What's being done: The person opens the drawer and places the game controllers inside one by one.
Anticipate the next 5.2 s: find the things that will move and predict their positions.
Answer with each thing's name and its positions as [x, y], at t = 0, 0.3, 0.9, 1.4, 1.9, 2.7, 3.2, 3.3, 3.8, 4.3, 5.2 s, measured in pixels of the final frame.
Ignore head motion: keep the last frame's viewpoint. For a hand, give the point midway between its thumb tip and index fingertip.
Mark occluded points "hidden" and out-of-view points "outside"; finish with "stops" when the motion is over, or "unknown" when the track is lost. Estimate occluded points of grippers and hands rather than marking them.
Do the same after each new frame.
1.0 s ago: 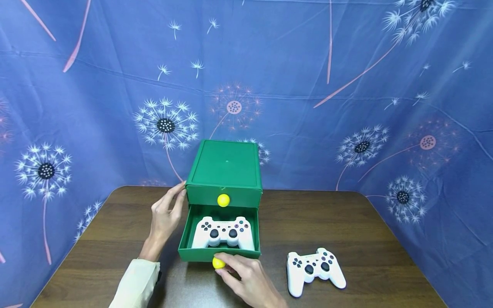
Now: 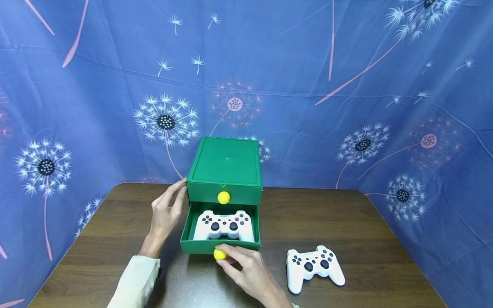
green drawer with yellow knob: [220, 246] [221, 245] [221, 242] [221, 239] [222, 235] [222, 227] [222, 223] [222, 222] [223, 220] [223, 216] [223, 213]
right hand: [220, 258] [220, 257] [221, 253] [221, 250] [221, 246] [222, 237] [222, 232] [223, 231] [223, 227] [223, 225] [222, 220]

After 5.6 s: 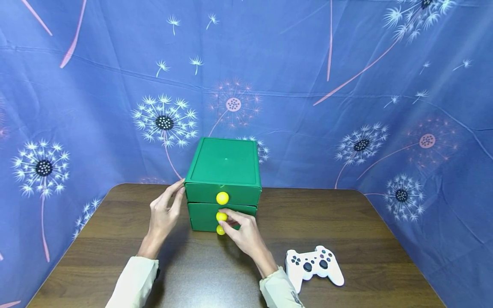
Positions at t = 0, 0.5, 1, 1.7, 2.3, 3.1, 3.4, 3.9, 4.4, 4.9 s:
right hand: [222, 219] [221, 219] [222, 218] [227, 220] [225, 233] [221, 234] [221, 233] [221, 236] [220, 239] [220, 244]

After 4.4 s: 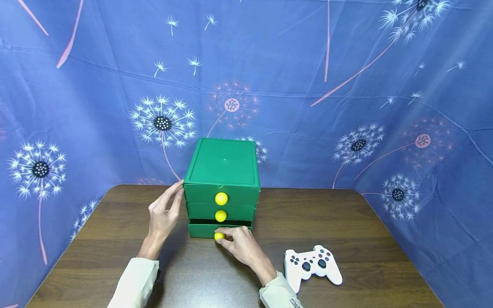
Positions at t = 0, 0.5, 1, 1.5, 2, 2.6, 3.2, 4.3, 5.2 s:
green drawer with yellow knob: [220, 231] [220, 235] [220, 240] [219, 242] [219, 248] [219, 251] [219, 255] [219, 260] [218, 264]
right hand: [219, 240] [219, 244] [218, 249] [218, 252] [218, 258] [218, 262] [218, 266] [218, 272] [218, 279]

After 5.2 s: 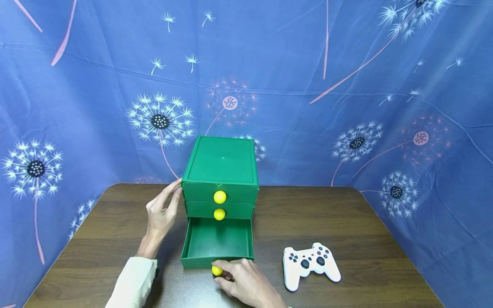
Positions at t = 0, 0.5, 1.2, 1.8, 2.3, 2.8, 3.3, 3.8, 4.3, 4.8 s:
right hand: [217, 277] [224, 273] [245, 269] [267, 268] [284, 268] [308, 267] [326, 269] [336, 267] [338, 264] [340, 265]

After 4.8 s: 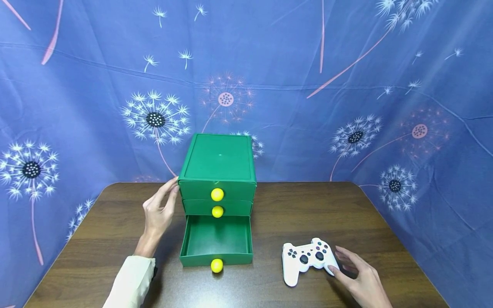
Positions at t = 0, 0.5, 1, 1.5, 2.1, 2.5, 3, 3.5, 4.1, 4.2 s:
white game controller: [309, 254] [309, 254] [309, 254] [309, 254] [307, 255] [304, 254] [299, 250] [292, 245] [281, 243] [279, 243]
right hand: [338, 260] [334, 259] [332, 260] [331, 259] [331, 261] [328, 261] [323, 258] [317, 255] [305, 253] [304, 253]

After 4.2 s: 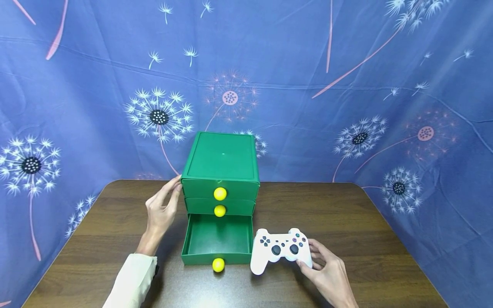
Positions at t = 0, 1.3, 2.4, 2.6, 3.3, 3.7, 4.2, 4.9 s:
white game controller: [283, 244] [249, 240] [232, 235] [230, 234] [224, 228] [222, 225] [221, 227] [218, 232]
right hand: [307, 254] [274, 247] [259, 241] [257, 240] [250, 236] [248, 234] [246, 235] [243, 237]

